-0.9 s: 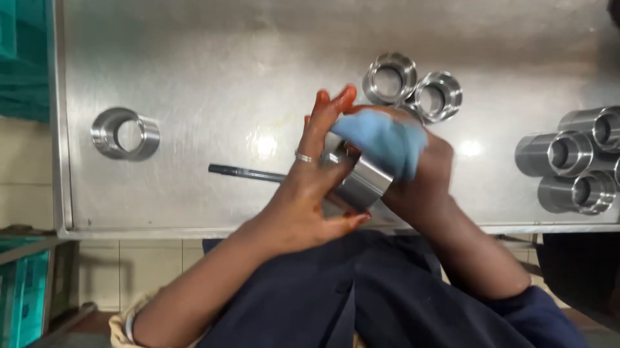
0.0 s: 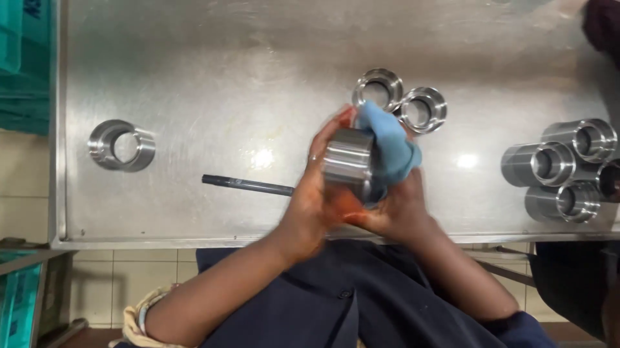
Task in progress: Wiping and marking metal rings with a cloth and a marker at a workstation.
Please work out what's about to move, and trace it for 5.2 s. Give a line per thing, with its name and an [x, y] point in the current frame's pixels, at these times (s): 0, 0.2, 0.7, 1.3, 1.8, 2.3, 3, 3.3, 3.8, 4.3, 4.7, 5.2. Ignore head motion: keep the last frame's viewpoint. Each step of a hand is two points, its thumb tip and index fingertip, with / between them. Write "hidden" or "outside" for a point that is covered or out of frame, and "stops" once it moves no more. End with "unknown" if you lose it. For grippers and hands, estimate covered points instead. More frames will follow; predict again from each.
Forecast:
shiny steel ring: [349, 163] [380, 172] [351, 158] [354, 132] [354, 91] stops
shiny steel ring: [124, 146] [124, 146] [124, 146] [124, 146] [124, 146] [172, 147] [428, 175] [410, 151] [389, 144] [431, 153] [359, 146] [363, 140]
light blue cloth: [390, 150] [376, 231] [408, 139] [484, 153] [507, 147] [494, 152] [387, 222] [408, 134] [426, 189] [390, 225] [388, 126] [372, 113]
left hand: [347, 202]/[352, 117] [392, 221]/[393, 156] [312, 148]/[337, 150] [359, 161]/[352, 151] [324, 134]/[326, 125] [195, 160]/[163, 147] [393, 212]/[403, 180] [374, 207]/[379, 175] [309, 147]/[370, 122] [411, 225]/[435, 177] [360, 160]/[351, 151] [346, 171]/[346, 159]
right hand: [338, 207]/[370, 132] [433, 144]/[378, 139] [373, 184]/[381, 131] [477, 137]/[467, 117] [485, 144]/[482, 112] [477, 154]/[468, 129] [370, 162]/[367, 152] [375, 148]/[378, 126] [344, 211]/[364, 174] [465, 141]/[382, 143] [370, 125]/[371, 107] [355, 137]/[369, 107]

